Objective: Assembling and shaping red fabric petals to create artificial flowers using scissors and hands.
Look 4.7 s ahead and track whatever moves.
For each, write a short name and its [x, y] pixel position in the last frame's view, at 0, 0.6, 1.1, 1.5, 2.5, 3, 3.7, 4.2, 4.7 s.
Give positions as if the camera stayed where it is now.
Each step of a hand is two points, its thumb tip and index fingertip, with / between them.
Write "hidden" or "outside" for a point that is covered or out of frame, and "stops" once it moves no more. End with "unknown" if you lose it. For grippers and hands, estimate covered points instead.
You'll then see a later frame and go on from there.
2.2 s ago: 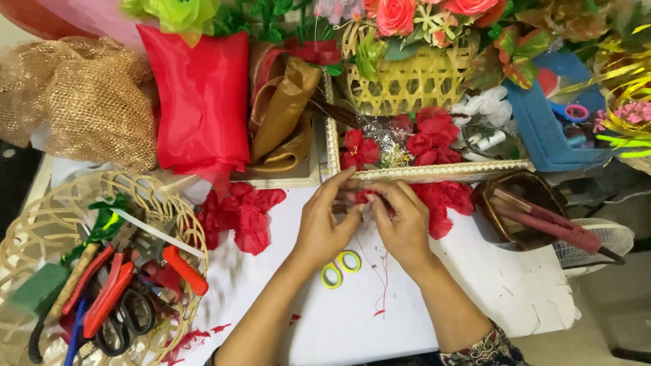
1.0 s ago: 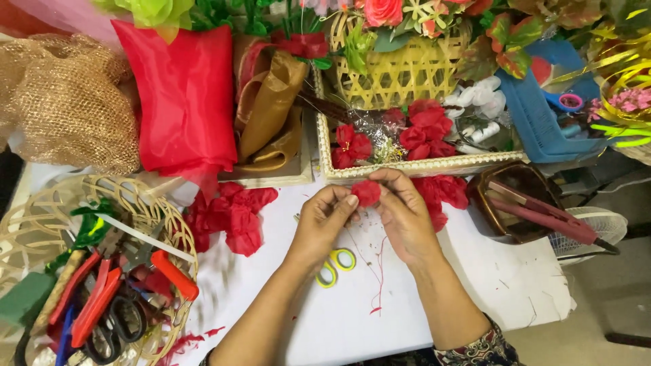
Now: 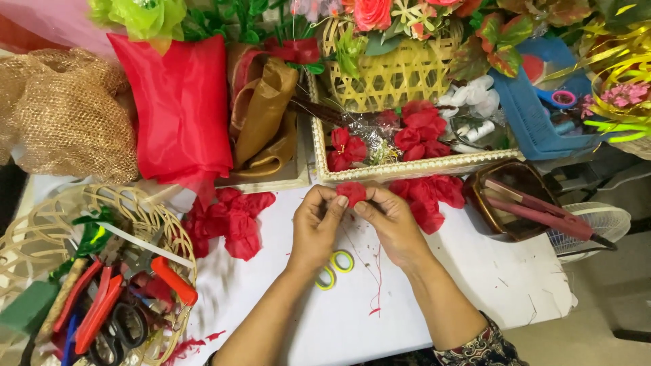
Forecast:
red fabric petal: [351, 193] [355, 193] [359, 198] [366, 210] [356, 201] [361, 207] [362, 197] [412, 182] [422, 182]
left hand: [344, 197]/[342, 202] [348, 198]/[344, 204] [351, 202]/[350, 211] [362, 213]/[358, 218] [346, 199]/[347, 208] [356, 205]/[355, 214] [341, 196]/[354, 206] [325, 189]/[332, 187] [315, 190]/[319, 191]
right hand: [353, 202]/[351, 200] [355, 205]/[357, 201] [377, 196]/[361, 195] [367, 194]/[366, 201] [371, 194]/[362, 195] [369, 194]/[364, 201] [375, 189]/[365, 191] [422, 175]/[419, 176] [451, 169]/[447, 166]

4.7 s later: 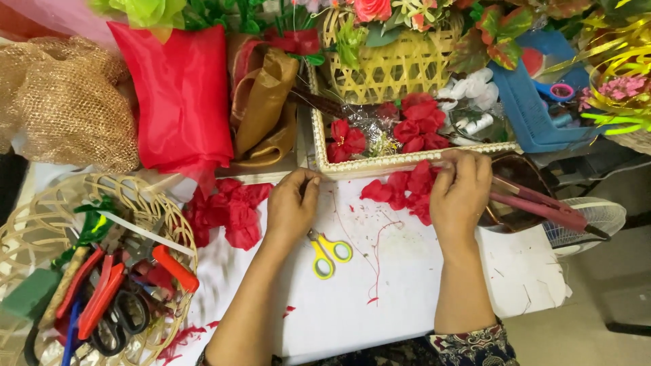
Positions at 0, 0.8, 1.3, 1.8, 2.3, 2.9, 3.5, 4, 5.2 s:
thin red thread: [376, 259] [376, 259] [376, 259] [374, 259] [379, 260] [385, 250] [388, 252] stops
left hand: [315, 182]/[320, 183] [314, 186]/[319, 183] [315, 185]/[320, 182] [327, 186]/[342, 176] [346, 193]/[344, 195] [334, 183]/[342, 182] [344, 190]/[355, 197] [349, 201]/[354, 200] [356, 200]/[357, 205]
right hand: [450, 163]/[446, 159] [334, 193]/[338, 186] [344, 189]/[346, 188] [363, 198]/[361, 195] [352, 202]/[350, 202] [372, 188]/[367, 191] [365, 191]/[362, 194] [362, 193]/[361, 195] [367, 190]/[363, 194]

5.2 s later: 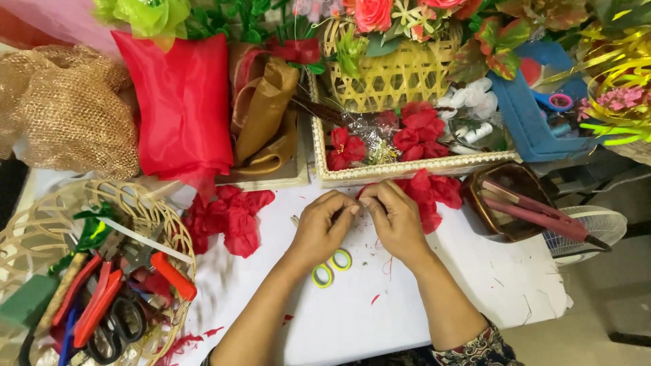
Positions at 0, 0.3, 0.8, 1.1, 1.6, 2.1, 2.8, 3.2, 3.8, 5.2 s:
thin red thread: [389, 262] [388, 264] [388, 264] [387, 264] [387, 265] [388, 266] [385, 247] [385, 244] [380, 247] [361, 260]
left hand: [354, 208]/[355, 213] [354, 211]/[350, 214] [349, 208]/[344, 213] [350, 210]/[342, 212] [350, 210]/[342, 198] [353, 205]/[360, 207] [338, 205]/[345, 207] [331, 193]/[336, 195] [325, 228]/[332, 232] [233, 272]/[237, 279]
right hand: [365, 198]/[361, 201] [361, 200]/[359, 205] [359, 199]/[356, 204] [358, 200]/[356, 205] [357, 199]/[354, 204] [362, 198]/[358, 202] [377, 191]/[373, 197] [374, 220]/[357, 218] [393, 237]/[395, 228] [435, 216]/[434, 213]

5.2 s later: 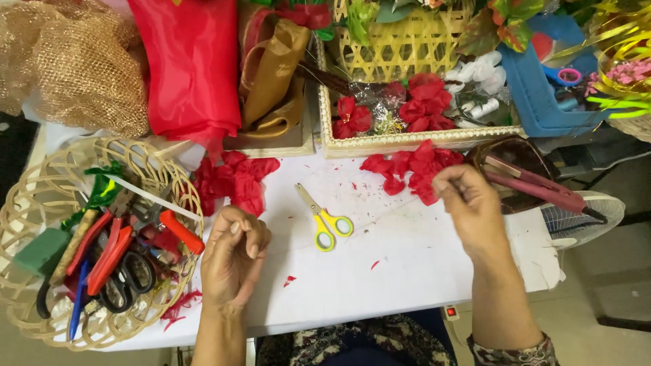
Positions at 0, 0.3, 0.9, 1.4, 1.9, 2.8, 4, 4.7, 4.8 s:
red fabric petal: [248, 199] [248, 199] [248, 199] [248, 199] [248, 199] [243, 196] [288, 196] [305, 138] [313, 146]
thin red thread: [364, 224] [381, 222] [414, 238] [428, 273] [435, 311] [387, 303] [402, 303] [419, 268] [419, 268]
left hand: [242, 225]/[246, 232] [251, 237]/[259, 242] [278, 255]/[285, 258] [285, 278]/[273, 232] [394, 345]/[401, 354] [249, 226]/[251, 209] [264, 203]/[267, 206] [299, 145]/[297, 140] [303, 147]/[302, 141]
right hand: [438, 184]/[437, 181] [519, 154]/[520, 156] [563, 169]/[571, 155] [608, 253]/[608, 252] [496, 273]/[489, 273] [342, 209]/[328, 208] [354, 195]/[354, 189] [331, 230]/[329, 208] [335, 226]/[331, 209]

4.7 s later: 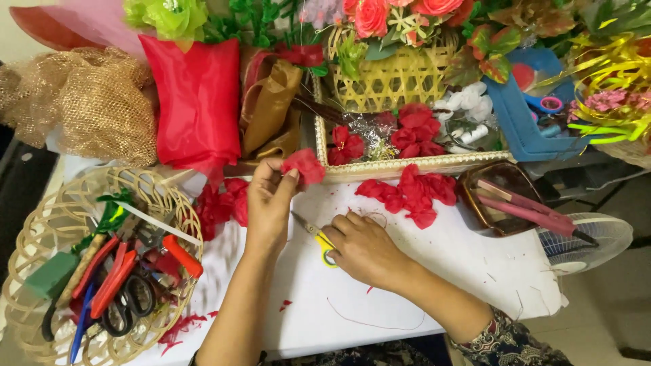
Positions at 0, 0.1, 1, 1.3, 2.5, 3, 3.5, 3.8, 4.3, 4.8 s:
red fabric petal: [303, 167] [310, 174] [301, 190] [321, 195] [315, 197] [321, 194] [325, 197] [327, 194] [330, 198] [336, 204]
small yellow-handled scissors: [322, 240] [324, 240] [371, 196] [387, 184] [354, 220] [362, 211] [370, 192] [372, 189] [374, 189] [380, 189]
left hand: [297, 173]/[295, 168] [301, 175]/[300, 169] [289, 188]/[283, 180] [314, 198]/[310, 179] [318, 192]/[321, 191] [313, 191]/[321, 188] [320, 192]/[324, 192] [324, 195]/[324, 191] [330, 200]/[328, 192] [338, 206]/[337, 195]
right hand: [330, 255]/[327, 233] [334, 250]/[330, 233] [381, 206]/[368, 182] [388, 203]/[380, 177] [358, 247]/[351, 219] [361, 233]/[357, 209] [367, 216]/[360, 194] [362, 213]/[358, 191] [362, 211]/[360, 188] [363, 209]/[363, 187]

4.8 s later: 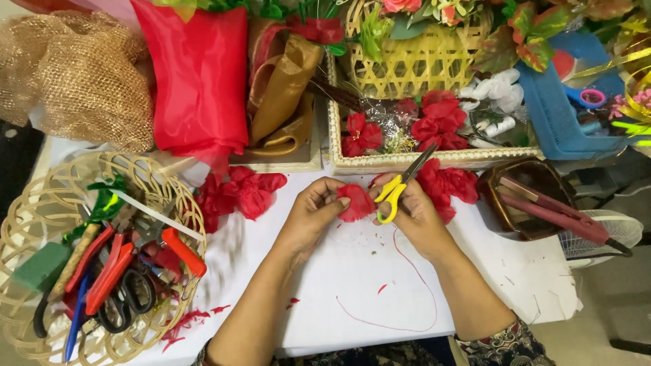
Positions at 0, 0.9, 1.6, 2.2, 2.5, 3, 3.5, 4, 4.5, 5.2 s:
red fabric petal: [354, 202] [348, 187] [341, 176] [330, 175] [332, 174] [337, 180] [333, 180] stops
small yellow-handled scissors: [399, 185] [405, 181] [388, 193] [370, 212] [364, 213] [366, 208] stops
left hand: [353, 202]/[352, 189] [335, 191]/[342, 188] [337, 190]/[321, 155] [337, 186]/[327, 180] [340, 189]/[332, 179] [346, 193]/[343, 177] [345, 188]/[340, 174] stops
right hand: [379, 206]/[380, 181] [387, 199]/[385, 179] [373, 220]/[371, 193] [360, 238]/[362, 219] [358, 243]/[360, 216] [360, 233]/[362, 210] [360, 235]/[361, 211] [355, 234]/[359, 211] [356, 234]/[360, 212] [365, 231]/[364, 214]

